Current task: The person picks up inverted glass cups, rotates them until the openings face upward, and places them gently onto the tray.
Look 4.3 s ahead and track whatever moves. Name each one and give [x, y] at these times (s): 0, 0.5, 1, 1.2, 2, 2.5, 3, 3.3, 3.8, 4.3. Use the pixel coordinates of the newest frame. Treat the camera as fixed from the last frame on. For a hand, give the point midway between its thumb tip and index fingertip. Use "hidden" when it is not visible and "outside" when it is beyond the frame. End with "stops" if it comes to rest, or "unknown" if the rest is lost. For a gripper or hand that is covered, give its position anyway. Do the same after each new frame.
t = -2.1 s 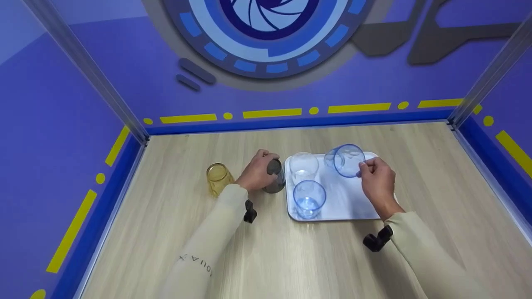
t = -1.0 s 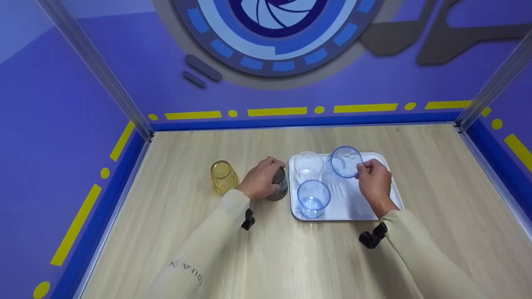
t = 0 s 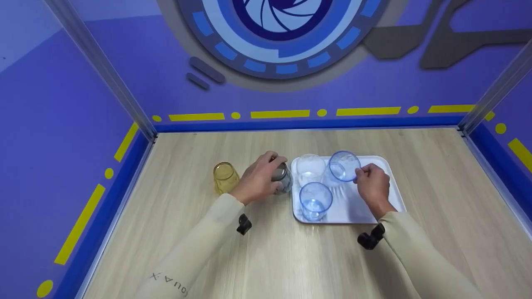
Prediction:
dark gray glass cup: [282, 178] [283, 177] [285, 177] [286, 176] [289, 173] [291, 173] [292, 171] [295, 171] [298, 170] [301, 170]
left hand: [286, 174] [289, 173] [290, 174] [290, 173] [291, 170] [292, 169] [291, 167] [293, 166] stops

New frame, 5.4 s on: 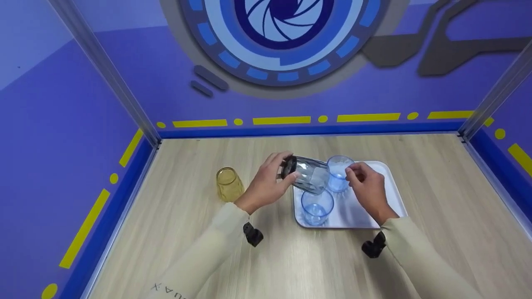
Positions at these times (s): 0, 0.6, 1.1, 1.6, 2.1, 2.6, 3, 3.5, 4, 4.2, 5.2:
dark gray glass cup: [307, 174] [309, 171] [313, 173] [315, 173] [319, 174] [322, 174] [322, 176] [323, 176] [321, 175] [322, 175] [325, 179]
left hand: [299, 166] [301, 165] [303, 166] [305, 166] [308, 166] [310, 167] [310, 168] [310, 167] [310, 167] [310, 167] [316, 170]
right hand: [349, 173] [340, 173] [336, 175] [330, 173] [329, 175] [331, 177] [332, 178] [335, 178] [339, 181] [341, 181] [347, 181]

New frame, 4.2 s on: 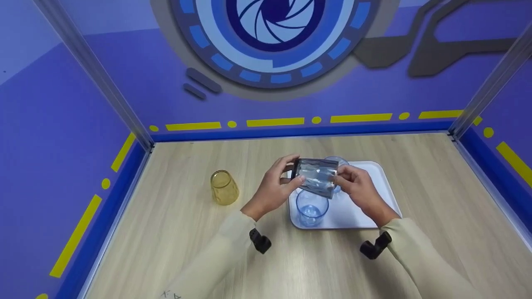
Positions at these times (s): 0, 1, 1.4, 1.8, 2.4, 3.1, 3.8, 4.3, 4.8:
dark gray glass cup: [316, 177] [320, 180] [324, 181] [331, 182] [339, 183] [348, 184] [352, 187] [353, 191] [352, 195]
left hand: [305, 169] [310, 172] [312, 173] [306, 172] [294, 172] [280, 174] [272, 175] [267, 176] [260, 178]
right hand: [335, 182] [341, 182] [346, 183] [354, 183] [361, 183] [369, 183] [372, 185] [372, 189] [371, 192]

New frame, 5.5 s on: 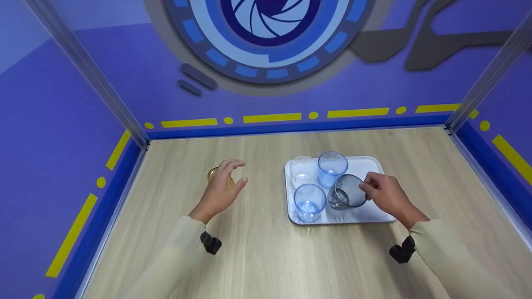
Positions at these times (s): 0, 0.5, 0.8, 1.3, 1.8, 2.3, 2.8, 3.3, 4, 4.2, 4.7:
yellow glass cup: [215, 177] [215, 177] [215, 177] [226, 183] stops
left hand: [249, 175] [242, 175] [237, 177] [233, 177] [233, 178] stops

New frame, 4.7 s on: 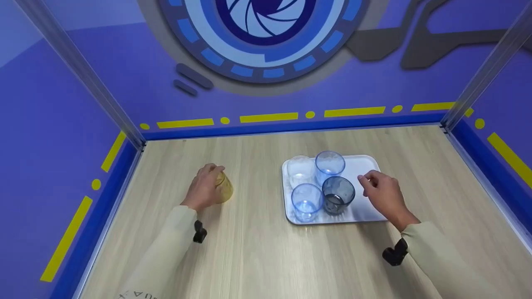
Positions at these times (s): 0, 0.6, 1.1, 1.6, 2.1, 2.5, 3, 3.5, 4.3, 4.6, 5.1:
yellow glass cup: [223, 187] [224, 186] [228, 186] [231, 187] [235, 187] [238, 185] [242, 186] [246, 186] [251, 188] [253, 188] [257, 189]
left hand: [226, 180] [228, 179] [231, 178] [233, 178] [237, 178] [241, 178] [244, 179] [248, 179] [253, 181] [255, 181] [259, 183]
right hand: [362, 183] [360, 182] [359, 182] [358, 181] [358, 181] [356, 182] [352, 182] [349, 183] [344, 185] stops

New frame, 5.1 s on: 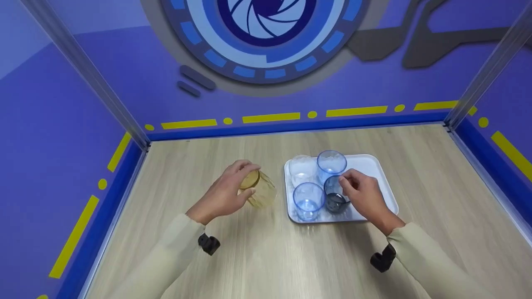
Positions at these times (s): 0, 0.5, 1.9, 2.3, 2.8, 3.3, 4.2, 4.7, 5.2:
yellow glass cup: [258, 188] [262, 187] [273, 187] [276, 187] [281, 188] [284, 190] [290, 192] [292, 193] [293, 195]
left hand: [261, 182] [264, 180] [271, 180] [273, 180] [276, 180] [277, 180] [280, 179] [282, 180] [284, 181]
right hand: [342, 184] [337, 184] [322, 188] [318, 188] [314, 189] [311, 189] [312, 186] stops

